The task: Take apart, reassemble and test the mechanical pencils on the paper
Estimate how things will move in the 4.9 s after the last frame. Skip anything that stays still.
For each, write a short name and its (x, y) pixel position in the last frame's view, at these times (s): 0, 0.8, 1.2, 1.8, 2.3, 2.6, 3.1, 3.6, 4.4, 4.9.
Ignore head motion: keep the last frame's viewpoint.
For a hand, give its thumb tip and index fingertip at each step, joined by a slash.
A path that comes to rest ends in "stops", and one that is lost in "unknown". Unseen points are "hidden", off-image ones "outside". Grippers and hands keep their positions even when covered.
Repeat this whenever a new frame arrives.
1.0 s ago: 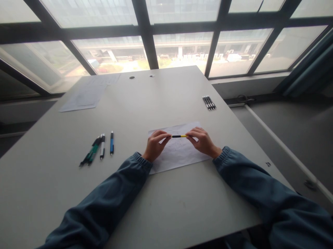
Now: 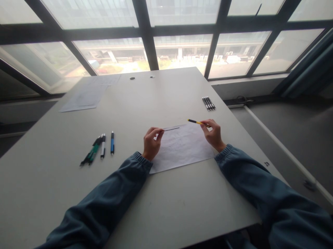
yellow and black mechanical pencil: (198, 122) (190, 134) stops
thin pencil refill tube: (171, 129) (181, 141) (181, 138) (180, 139) (186, 135) (185, 135) (185, 138) stops
left hand: (164, 132)/(165, 132) (174, 140)/(175, 140) (173, 139)/(174, 139) (172, 139)/(173, 138) (171, 138)/(172, 138) (172, 139)/(173, 139) (173, 142)/(174, 139) (167, 135)/(170, 133) (163, 137)/(168, 134) (163, 137)/(169, 133)
right hand: (201, 124)/(199, 124) (193, 133)/(193, 133) (190, 133)/(189, 134) (187, 138)/(187, 140) (193, 133)/(193, 136) (191, 136)/(192, 138) (191, 140)/(190, 141) (199, 128)/(196, 129) (207, 127)/(202, 126) (207, 127)/(202, 126)

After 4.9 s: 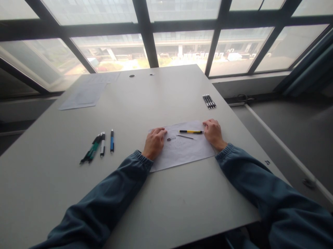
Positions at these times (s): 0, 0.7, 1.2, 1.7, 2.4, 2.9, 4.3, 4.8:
left hand: (163, 136)/(169, 132) (172, 140)/(173, 139) (172, 140)/(173, 141) (172, 138)/(172, 138) (172, 138)/(173, 138) (174, 140)/(174, 140) (172, 140)/(171, 139) (174, 139)/(173, 137)
right hand: (207, 126)/(202, 124) (194, 130)/(191, 131) (190, 138)/(190, 139) (190, 136)/(191, 138) (189, 136)/(190, 138) (187, 139)/(188, 141) (189, 135)/(188, 138) (188, 136)/(188, 139)

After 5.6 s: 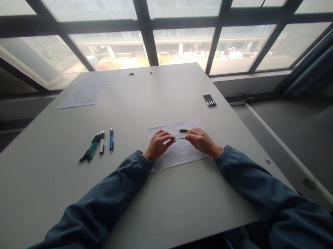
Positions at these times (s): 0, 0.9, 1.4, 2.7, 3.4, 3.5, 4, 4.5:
thin pencil refill tube: (180, 139) (182, 139) (179, 133) (175, 131) (174, 136) hidden hidden hidden
small metal pencil tip: (173, 140) (173, 140) (171, 135) (169, 133) (171, 136) stops
left hand: (176, 141)/(176, 139) (174, 140)/(175, 140) (171, 136)/(171, 137) (169, 134)/(169, 134) (172, 137)/(172, 137) (172, 137)/(173, 137) (174, 139)/(175, 137) (175, 139)/(173, 137)
right hand: (187, 139)/(187, 142) (193, 131)/(190, 128) (193, 130)/(192, 130) (194, 129)/(191, 129) (188, 134)/(187, 135) stops

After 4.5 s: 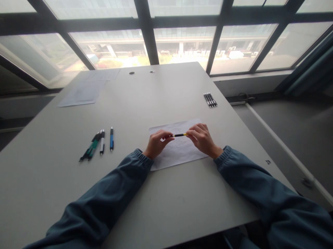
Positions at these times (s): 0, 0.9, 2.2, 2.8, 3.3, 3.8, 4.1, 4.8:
left hand: (175, 138)/(173, 136) (173, 137)/(173, 139) (175, 138)/(174, 136) (175, 139)/(175, 137) (175, 140)/(176, 134) (172, 136)/(169, 143) (174, 137)/(170, 143) (176, 140)/(173, 139)

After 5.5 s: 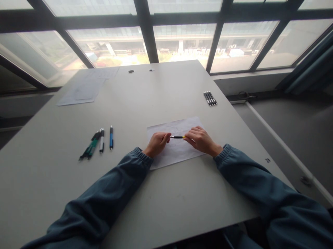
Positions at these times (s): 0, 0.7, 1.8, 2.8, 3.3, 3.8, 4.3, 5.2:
yellow and black mechanical pencil: (183, 138) (184, 137) (184, 138) (184, 138) (183, 136) (176, 131) (187, 130) (202, 136)
left hand: (170, 133)/(167, 143) (174, 137)/(171, 141) (175, 137)/(171, 143) (175, 140)/(174, 140) (173, 136)/(172, 138) (161, 127)/(163, 133) (176, 140)/(175, 140) (170, 134)/(173, 133)
right hand: (184, 139)/(187, 140) (185, 139)/(187, 140) (184, 139)/(186, 140) (184, 139)/(186, 140) (184, 140)/(185, 137) (187, 135)/(185, 133) (200, 120)/(196, 124) (202, 119)/(200, 119)

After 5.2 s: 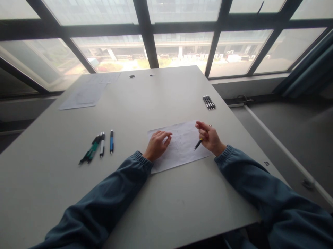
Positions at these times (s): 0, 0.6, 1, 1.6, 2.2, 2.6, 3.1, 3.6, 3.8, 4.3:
yellow and black mechanical pencil: (202, 139) (199, 129) (204, 130) (202, 143) (203, 142) (202, 142) (202, 142) (206, 137) (199, 136) (188, 138)
left hand: (170, 138)/(173, 137) (176, 148)/(179, 140) (178, 152)/(180, 140) stops
right hand: (202, 123)/(199, 122) (210, 117)/(200, 124) (198, 126)/(197, 127) (190, 141)/(194, 144) (190, 141)/(194, 144) (190, 142)/(193, 145) (190, 142)/(194, 145) (194, 134)/(195, 136) (195, 134)/(191, 134) (197, 133)/(189, 137)

